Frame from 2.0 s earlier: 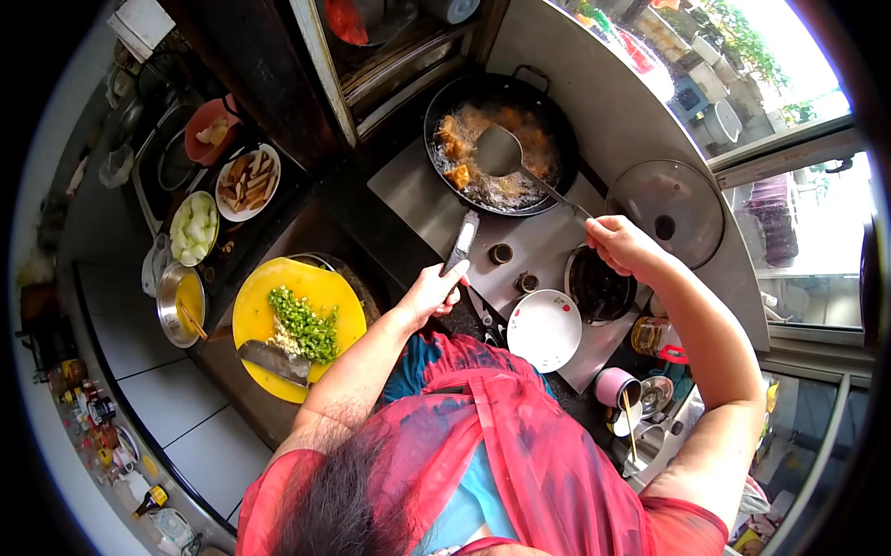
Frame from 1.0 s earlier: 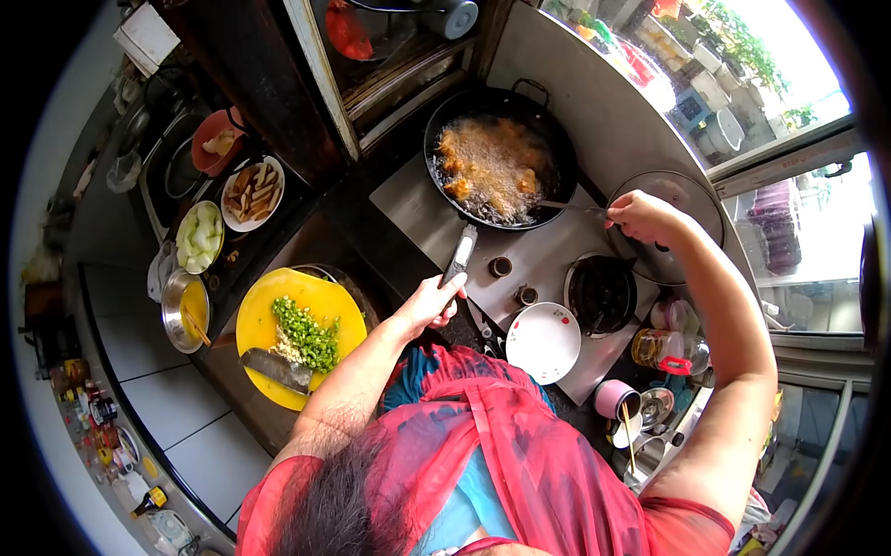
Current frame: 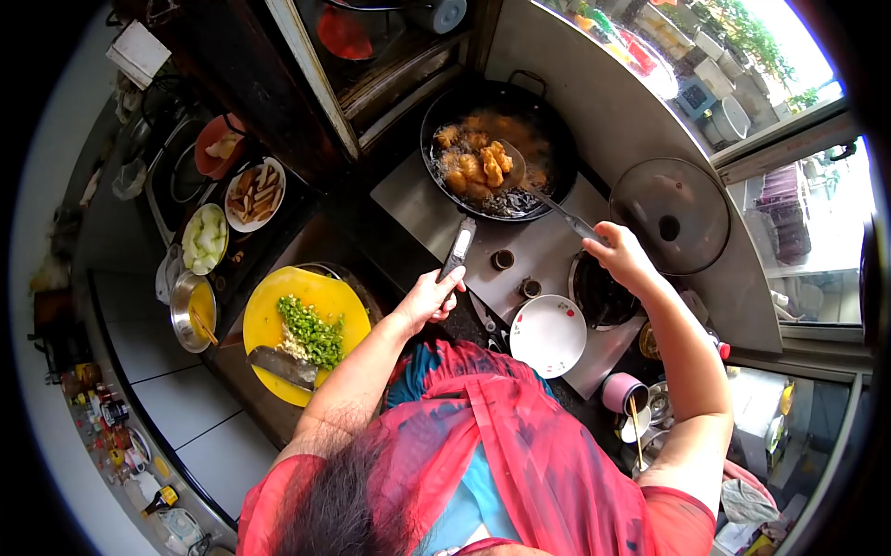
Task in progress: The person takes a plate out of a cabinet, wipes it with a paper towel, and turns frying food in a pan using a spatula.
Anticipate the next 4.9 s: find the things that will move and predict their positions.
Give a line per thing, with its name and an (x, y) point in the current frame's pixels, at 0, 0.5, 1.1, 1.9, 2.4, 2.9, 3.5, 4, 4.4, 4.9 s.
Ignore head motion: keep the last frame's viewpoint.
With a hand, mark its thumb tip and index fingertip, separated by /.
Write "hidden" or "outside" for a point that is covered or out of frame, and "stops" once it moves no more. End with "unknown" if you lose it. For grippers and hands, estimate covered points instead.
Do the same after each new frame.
long-handled metal spatula: (540, 196) (553, 221) (564, 209) (565, 200) (546, 182) (501, 187) (517, 168) (501, 173) (511, 196) (490, 176)
right hand: (584, 243)/(594, 232) (599, 269)/(604, 267) (625, 276)/(636, 272) (674, 244)/(659, 229) (641, 183)/(629, 178) (554, 251)/(549, 219) (573, 216)/(573, 214) (563, 220)/(561, 219) (591, 241)/(586, 234) (551, 226)/(552, 219)

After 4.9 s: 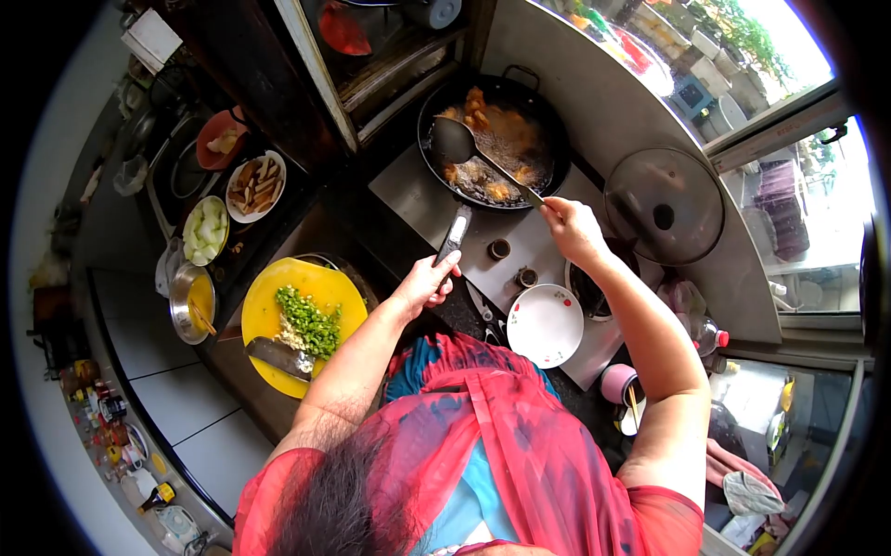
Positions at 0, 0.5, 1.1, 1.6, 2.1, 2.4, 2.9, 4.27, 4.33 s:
long-handled metal spatula: (484, 161) (561, 123) (532, 148) (524, 160) (518, 158) (511, 138) (503, 123) (509, 123) (510, 124)
golden battered food pieces: (490, 140) (482, 134) (477, 130) (476, 145) stops
right hand: (544, 209)/(545, 203) (607, 175)/(606, 173) (568, 157)/(565, 168) (580, 196)/(579, 196) (585, 218)/(583, 209) (587, 210)/(576, 187) (556, 174)/(558, 170) (562, 165)/(565, 163) (562, 164)/(564, 163)

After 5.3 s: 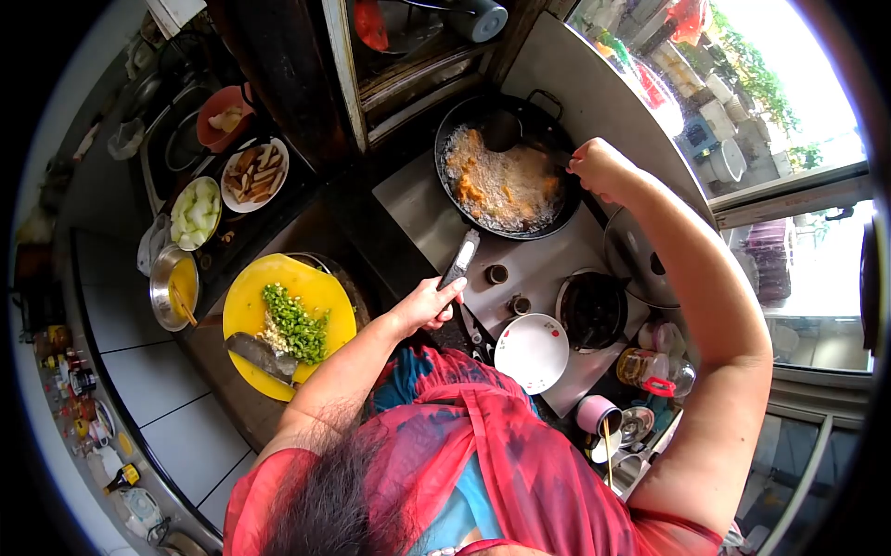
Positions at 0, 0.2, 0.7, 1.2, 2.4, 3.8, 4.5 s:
long-handled metal spatula: (530, 143) (531, 143) (526, 140) (531, 154) (522, 159) (521, 207) (514, 221)
right hand: (571, 168)/(581, 172) (571, 163)/(573, 172) (565, 167)/(565, 170) (584, 186)/(583, 179) (577, 201)/(581, 199) (582, 296)/(581, 289) (572, 296)/(571, 290)

